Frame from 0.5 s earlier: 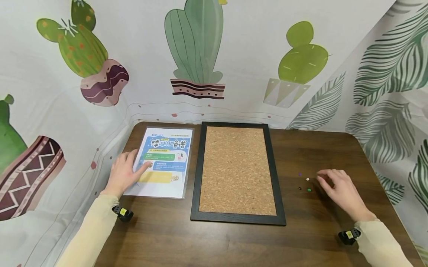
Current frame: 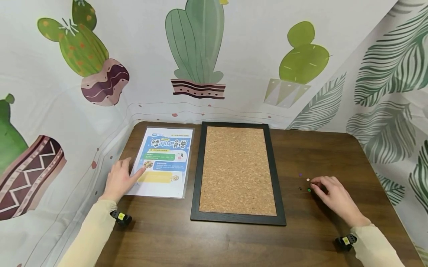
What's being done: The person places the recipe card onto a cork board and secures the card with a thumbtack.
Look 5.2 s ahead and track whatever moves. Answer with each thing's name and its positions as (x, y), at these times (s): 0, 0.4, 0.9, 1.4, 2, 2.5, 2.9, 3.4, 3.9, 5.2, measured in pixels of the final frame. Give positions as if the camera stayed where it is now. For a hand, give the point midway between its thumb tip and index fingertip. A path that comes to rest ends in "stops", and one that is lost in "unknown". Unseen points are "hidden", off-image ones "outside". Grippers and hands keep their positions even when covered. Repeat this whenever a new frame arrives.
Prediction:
laminated recipe card: (163, 161) (163, 161) (163, 161) (163, 161) (163, 161) (162, 161) (162, 161) (161, 159) (160, 154) (202, 152)
left hand: (136, 164) (135, 170) (135, 177) (136, 178) (134, 178) (131, 178) (129, 176) (129, 174) (129, 172) (169, 170)

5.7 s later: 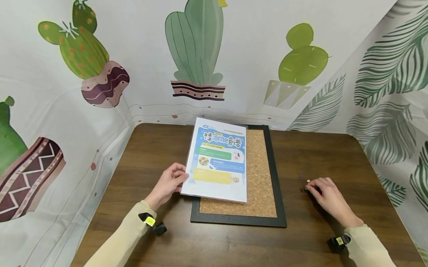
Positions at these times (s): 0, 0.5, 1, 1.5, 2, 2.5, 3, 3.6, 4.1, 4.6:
laminated recipe card: (218, 159) (227, 161) (232, 162) stops
left hand: (187, 174) (200, 175) (207, 177) (209, 179) (209, 179) (209, 181) (209, 181) (209, 180) (211, 173) (212, 174)
right hand: (309, 189) (309, 189) (308, 189) (308, 188) (308, 188) (308, 188) (308, 188) (307, 188) (302, 183) (288, 171)

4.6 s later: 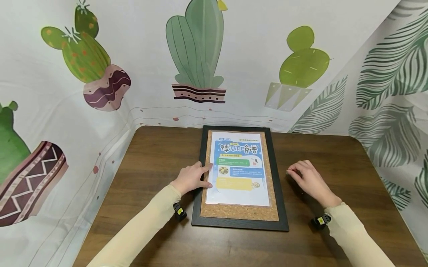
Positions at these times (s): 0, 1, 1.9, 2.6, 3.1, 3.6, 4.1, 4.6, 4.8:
right hand: (290, 174) (268, 160) (236, 143) (222, 136) (219, 136) stops

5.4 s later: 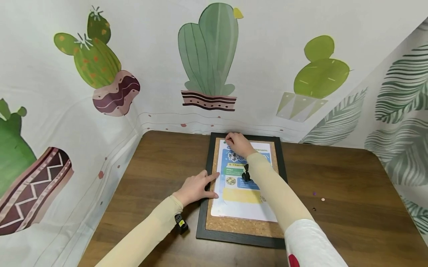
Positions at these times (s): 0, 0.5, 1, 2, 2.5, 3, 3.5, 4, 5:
right hand: (227, 141) (236, 143) (248, 145) (277, 160) (292, 169) (307, 183) (314, 198) (317, 208) (316, 210)

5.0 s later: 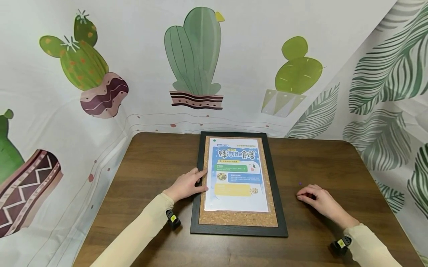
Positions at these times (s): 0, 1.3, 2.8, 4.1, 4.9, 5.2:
black thumbtack: (298, 197) (298, 197) (301, 198) (291, 194) (266, 190) (255, 191)
right hand: (301, 198) (301, 198) (304, 200) (293, 194) (268, 191) (257, 191)

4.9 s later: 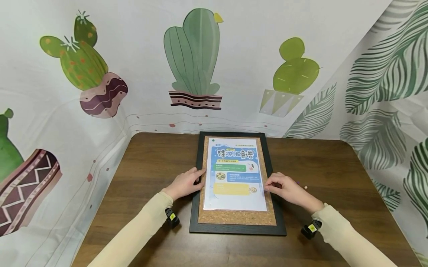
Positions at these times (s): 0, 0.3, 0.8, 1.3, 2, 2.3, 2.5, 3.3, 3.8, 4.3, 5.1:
black thumbtack: (264, 189) (253, 190) (234, 197) (218, 203) (212, 204) (211, 205) (211, 205) (210, 204) (209, 205) (209, 205) hidden
right hand: (266, 190) (256, 190) (235, 197) (219, 203) (212, 204) stops

